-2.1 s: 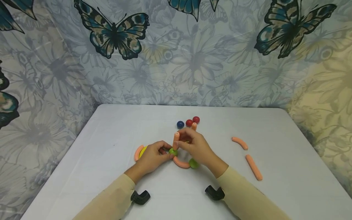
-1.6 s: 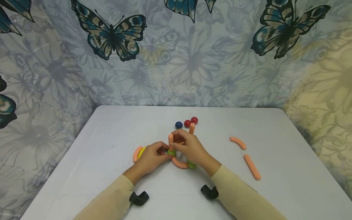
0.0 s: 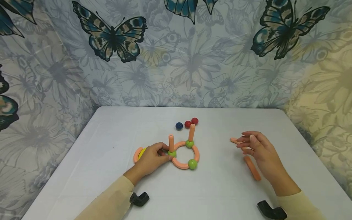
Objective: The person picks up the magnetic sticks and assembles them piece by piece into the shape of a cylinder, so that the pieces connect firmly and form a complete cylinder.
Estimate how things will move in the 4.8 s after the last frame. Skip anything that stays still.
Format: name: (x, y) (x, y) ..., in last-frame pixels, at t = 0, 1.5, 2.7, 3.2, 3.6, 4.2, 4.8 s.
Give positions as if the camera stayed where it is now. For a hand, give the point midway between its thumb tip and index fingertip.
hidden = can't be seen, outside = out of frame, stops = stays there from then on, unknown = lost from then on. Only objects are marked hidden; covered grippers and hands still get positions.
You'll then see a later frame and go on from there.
straight peach magnetic stick: (252, 168) (253, 167) (245, 158) (225, 158) (206, 151) (194, 153) (194, 154)
right hand: (251, 137) (251, 155) (248, 150) (230, 153) (210, 148) (198, 150) (198, 151)

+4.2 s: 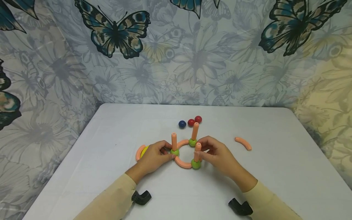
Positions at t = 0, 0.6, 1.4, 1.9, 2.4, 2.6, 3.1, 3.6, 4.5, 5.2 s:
red magnetic ball: (198, 120) (198, 120) (198, 120) (198, 120) (198, 120) (197, 119) (202, 119) (204, 109) (178, 129) (175, 130)
right hand: (202, 150) (201, 151) (199, 132) (206, 121) (203, 116) (201, 118) (205, 118) (207, 108) (180, 129) (177, 131)

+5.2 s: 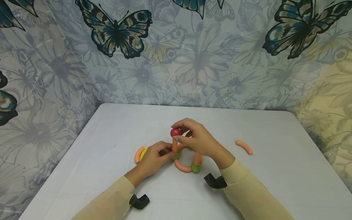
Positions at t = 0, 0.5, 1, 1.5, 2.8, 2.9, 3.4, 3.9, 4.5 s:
red magnetic ball: (191, 125) (191, 125) (191, 125) (191, 125) (199, 116) (198, 117) (196, 121) stops
right hand: (178, 133) (194, 118) (205, 114) (199, 122) (201, 115) (200, 116) (198, 120) stops

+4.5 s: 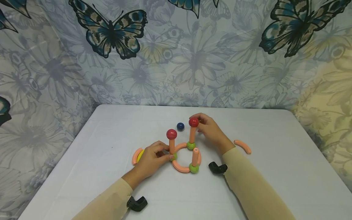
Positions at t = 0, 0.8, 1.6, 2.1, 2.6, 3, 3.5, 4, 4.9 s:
blue magnetic ball: (180, 126) (183, 127) (201, 115) (213, 107) (211, 124) (202, 141) (198, 147) stops
left hand: (178, 155) (178, 155) (178, 157) (178, 157) (178, 156) (178, 155) (177, 155) (178, 155) (146, 136)
right hand: (197, 120) (187, 128) (205, 114) (216, 105) (215, 125) (206, 142) (201, 147) (199, 156) (198, 170)

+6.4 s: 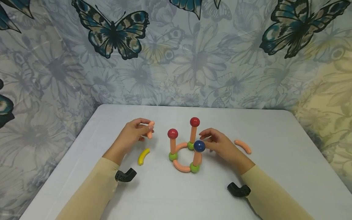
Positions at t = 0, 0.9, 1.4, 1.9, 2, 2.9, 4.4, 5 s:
straight peach magnetic stick: (197, 158) (197, 158) (197, 158) (197, 158) (197, 158) (197, 159) (196, 161) (192, 163)
blue magnetic ball: (199, 146) (199, 146) (199, 146) (199, 146) (199, 146) (199, 146) (199, 150) (191, 153)
curved peach magnetic stick: (151, 130) (178, 121) stops
curved yellow magnetic stick: (142, 156) (142, 156) (142, 156) (142, 156) (142, 156) (142, 154) (175, 149) (176, 148)
left hand: (158, 124) (188, 119) (187, 120) (174, 118) (168, 118) (149, 153) (181, 148) (182, 149)
right hand: (205, 141) (197, 137) (195, 137) (201, 138) (202, 140) (200, 165) (198, 169) (195, 170)

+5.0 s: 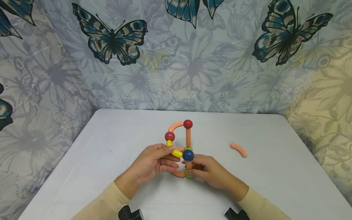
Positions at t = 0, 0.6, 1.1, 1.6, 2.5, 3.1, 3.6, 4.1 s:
curved peach magnetic stick: (240, 149) (240, 149) (240, 149) (240, 149) (240, 149) (240, 149) (231, 146) (210, 146)
left hand: (179, 151) (181, 118) (190, 123) (187, 126) (174, 131) (175, 132) (179, 135) (180, 137)
right hand: (191, 172) (192, 172) (193, 171) (193, 172) (244, 136) (240, 146) (231, 143) (214, 144)

